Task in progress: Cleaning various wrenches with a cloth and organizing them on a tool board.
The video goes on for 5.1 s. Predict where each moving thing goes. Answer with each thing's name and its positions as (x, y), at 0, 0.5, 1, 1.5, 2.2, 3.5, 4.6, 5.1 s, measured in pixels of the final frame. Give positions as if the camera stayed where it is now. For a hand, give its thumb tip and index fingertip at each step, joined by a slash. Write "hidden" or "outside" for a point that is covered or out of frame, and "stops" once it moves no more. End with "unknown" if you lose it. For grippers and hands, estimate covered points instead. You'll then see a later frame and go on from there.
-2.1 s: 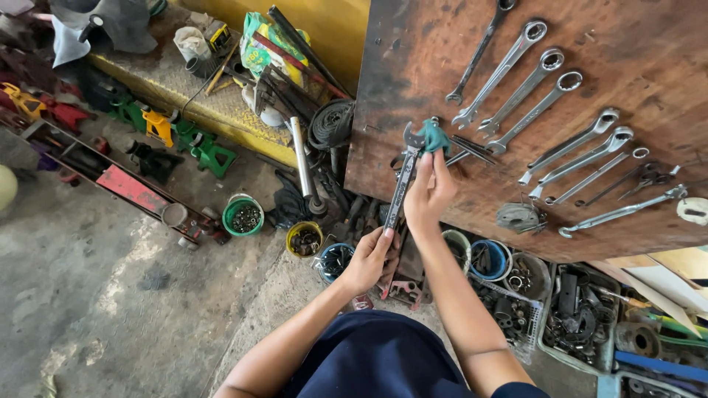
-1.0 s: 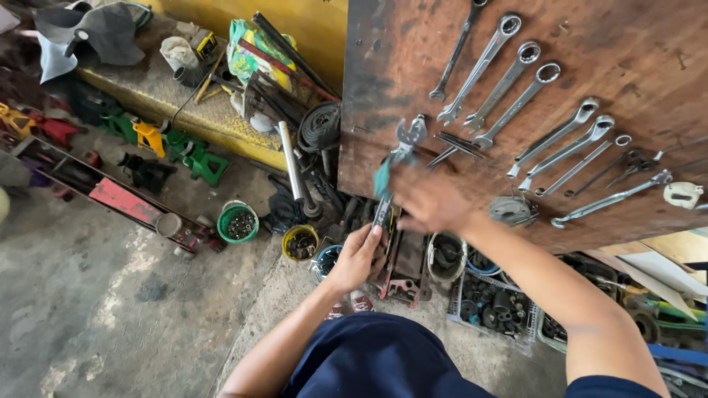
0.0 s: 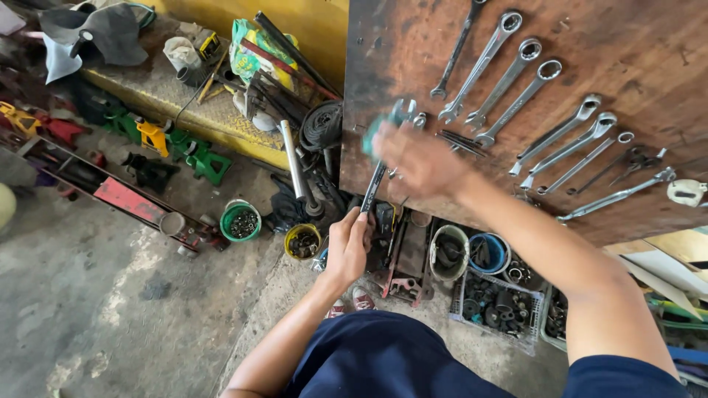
teal cleaning cloth: (378, 132) (386, 157) (376, 156) (376, 179) (369, 203) (388, 151) (401, 155) (427, 128)
dark steel combination wrench: (378, 175) (379, 172) (385, 170) (384, 193) (387, 174) (390, 180) (396, 189) (411, 165)
left hand: (364, 214)/(372, 227) (355, 207)/(367, 217) (366, 201)/(377, 225) (374, 219)/(366, 246) (372, 213)/(376, 236) (382, 224)/(386, 226) (393, 231)/(386, 231) (406, 194)/(402, 204)
right hand: (386, 186)/(374, 149) (385, 176)/(376, 142) (395, 156)/(373, 146) (386, 165)/(379, 152) (391, 206)/(372, 196) (392, 162)/(390, 153) (392, 171)/(392, 156) (435, 132)/(427, 129)

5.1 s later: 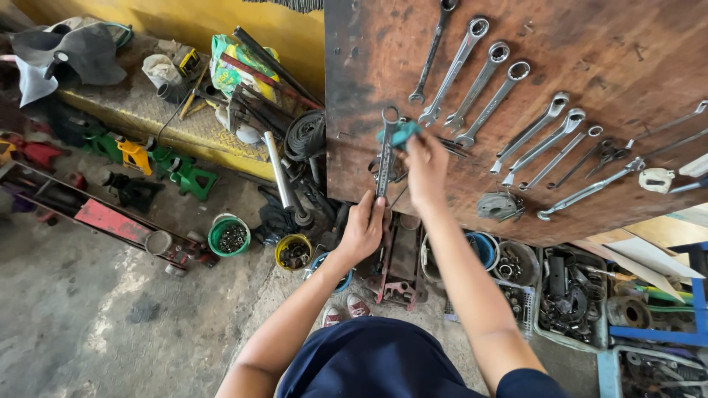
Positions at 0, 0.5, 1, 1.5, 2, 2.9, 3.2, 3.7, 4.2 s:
teal cleaning cloth: (400, 134) (410, 99) (417, 72) (421, 71) (460, 125) (451, 187) (455, 174) (459, 160) (464, 135)
dark steel combination wrench: (384, 171) (405, 108) (412, 85) (416, 81) (430, 37) (442, 44) (430, 48) (433, 42) (433, 42)
long steel combination wrench: (431, 51) (431, 41) (419, 59) (420, 69) (464, 112) (463, 157) (461, 152) (468, 132) (433, 158)
left hand: (384, 200)/(382, 209) (399, 148)/(401, 161) (405, 132)/(405, 144) (408, 126)/(408, 138) (420, 84)/(416, 100) (431, 70)/(427, 81) (408, 83)/(407, 77) (429, 189)/(450, 206) (411, 215)/(417, 227)
right hand: (409, 137)/(400, 134) (421, 43)/(423, 60) (420, 44)/(429, 51) (423, 45)/(427, 50) (474, 101)/(472, 105) (458, 157)/(453, 158) (462, 143)/(455, 144) (468, 126)/(461, 128) (465, 135)/(468, 122)

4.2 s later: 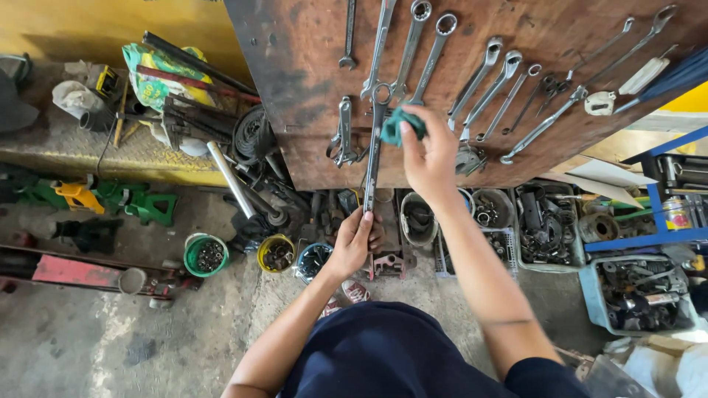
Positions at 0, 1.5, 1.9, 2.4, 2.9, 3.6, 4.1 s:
teal cleaning cloth: (400, 126) (323, 199) (310, 246) (306, 249) (284, 259) (283, 140) (341, 137)
long steel combination wrench: (374, 160) (331, 185) (320, 185) (313, 184) (291, 192) (300, 206) (313, 206)
left hand: (370, 214)/(378, 224) (323, 247)/(346, 254) (283, 254)/(333, 248) (280, 257)/(326, 244) (264, 270)/(312, 247) (305, 261)/(321, 270) (312, 268)/(327, 278)
right hand: (402, 125)/(401, 111) (339, 212)/(312, 201) (339, 246)/(316, 247) (344, 252)/(319, 249) (314, 252)/(288, 259) (322, 173)/(288, 166) (362, 146)/(358, 130)

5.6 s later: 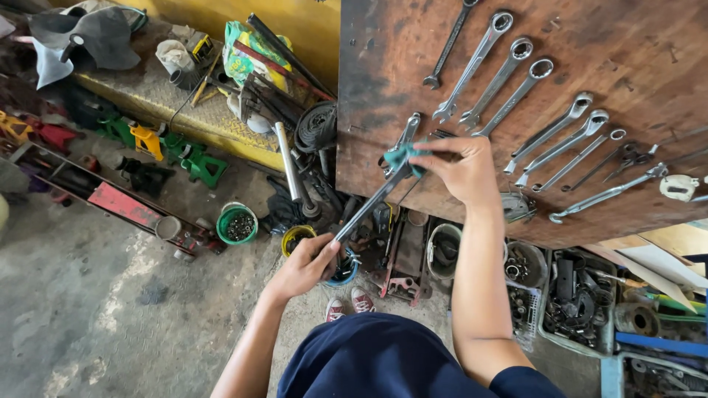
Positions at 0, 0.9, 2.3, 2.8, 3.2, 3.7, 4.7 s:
teal cleaning cloth: (403, 158) (391, 111) (349, 153) (335, 196) (333, 205) (337, 201) (345, 194)
long steel combination wrench: (370, 206) (364, 192) (363, 183) (365, 178) (365, 174) (385, 192) (355, 155)
left hand: (337, 241)/(342, 257) (347, 236)/(354, 228) (363, 236)/(362, 216) (359, 237)/(358, 220) (358, 242)/(355, 220) (364, 252)/(361, 228) (355, 241)/(348, 211)
right hand: (410, 159)/(410, 147) (388, 150)/(380, 138) (366, 180)/(352, 155) (374, 217)/(349, 187) (372, 241)/(345, 210) (394, 139)/(405, 125) (361, 204)/(371, 181)

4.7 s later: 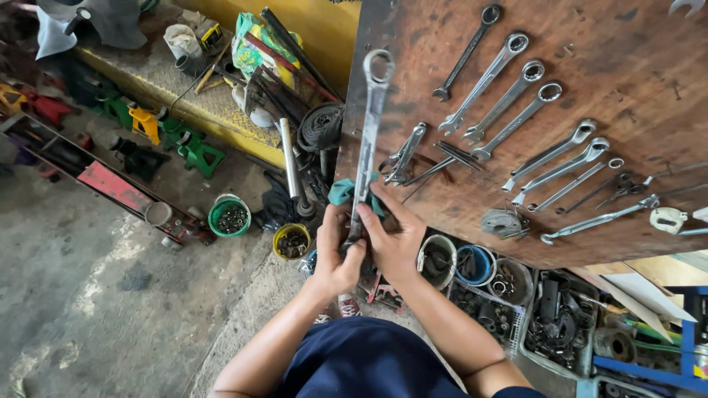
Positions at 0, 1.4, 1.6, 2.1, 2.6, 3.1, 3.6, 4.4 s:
teal cleaning cloth: (352, 193) (362, 151) (330, 221) (423, 110) (378, 150) (385, 148) (381, 143) (383, 163)
long steel combination wrench: (366, 155) (361, 200) (359, 196) (357, 202) (374, 204) (376, 208) (365, 210) (377, 207)
left hand: (360, 241)/(356, 211) (346, 236)/(364, 238) (343, 233)/(355, 237) (345, 241)/(362, 239) (360, 244)/(377, 245) (364, 249)/(381, 250) (347, 234)/(366, 256) (356, 235)/(375, 257)
right hand: (368, 204)/(379, 183) (392, 170)/(373, 161) (375, 218)/(353, 206) (444, 128)/(438, 98) (418, 142)/(407, 132) (409, 148)/(397, 135) (395, 143)/(385, 125) (393, 158)/(382, 147)

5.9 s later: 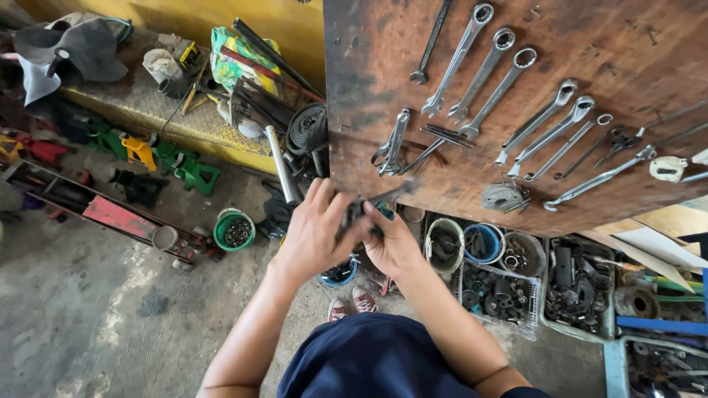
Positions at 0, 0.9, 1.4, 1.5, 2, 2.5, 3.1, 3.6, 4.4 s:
teal cleaning cloth: (382, 212) (430, 144) (438, 88) (439, 79) (445, 38) (467, 60) (482, 40) (494, 25) (488, 32)
dark steel combination wrench: (433, 36) (433, 36) (439, 31) (439, 40) (435, 46) (449, 61) (437, 28) (438, 33) (443, 24)
long steel combination wrench: (371, 203) (358, 155) (407, 84) (413, 77) (414, 62) (427, 51) (428, 50) hidden hidden
left hand: (361, 222)/(351, 196) (363, 170)/(365, 190) (404, 101)/(400, 122) (409, 93)/(404, 114) (414, 70)/(410, 95) (426, 59)/(423, 82) (423, 43)/(433, 67) (429, 75)/(426, 69) (438, 67)/(432, 65)
right hand: (372, 207)/(367, 204) (434, 105)/(434, 130) (435, 22)/(449, 27) (435, 24)/(448, 30) (436, 32)/(444, 28) (456, 49)/(458, 53) (444, 7)/(446, 18) (472, 21)/(487, 29) (475, 19)/(480, 31)

